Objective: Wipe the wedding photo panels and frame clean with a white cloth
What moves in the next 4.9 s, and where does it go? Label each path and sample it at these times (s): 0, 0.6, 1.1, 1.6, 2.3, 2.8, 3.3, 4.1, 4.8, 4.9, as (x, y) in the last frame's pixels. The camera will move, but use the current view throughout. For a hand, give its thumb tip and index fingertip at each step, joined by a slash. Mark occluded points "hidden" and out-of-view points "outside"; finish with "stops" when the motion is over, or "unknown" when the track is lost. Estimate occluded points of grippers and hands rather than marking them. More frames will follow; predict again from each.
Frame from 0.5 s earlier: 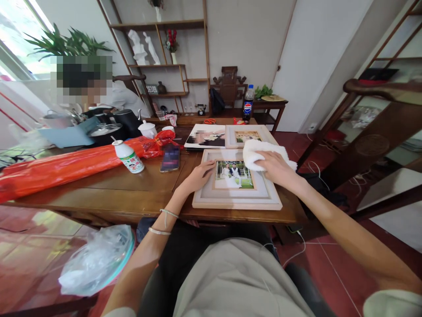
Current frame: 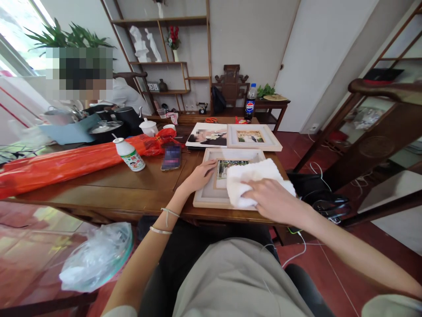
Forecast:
white cleaning cloth: (256, 182) (255, 147) (256, 187) (253, 147) (245, 160) (222, 146) (265, 152) (256, 148) (254, 186) (254, 178)
right hand: (259, 198)/(243, 197) (257, 162)/(243, 155) (263, 205)/(242, 203) (254, 162)/(240, 157) (248, 173)/(232, 168) (227, 160)/(217, 160) (262, 162)/(253, 165) (263, 162)/(248, 158) (255, 206)/(237, 196) (255, 194)/(238, 186)

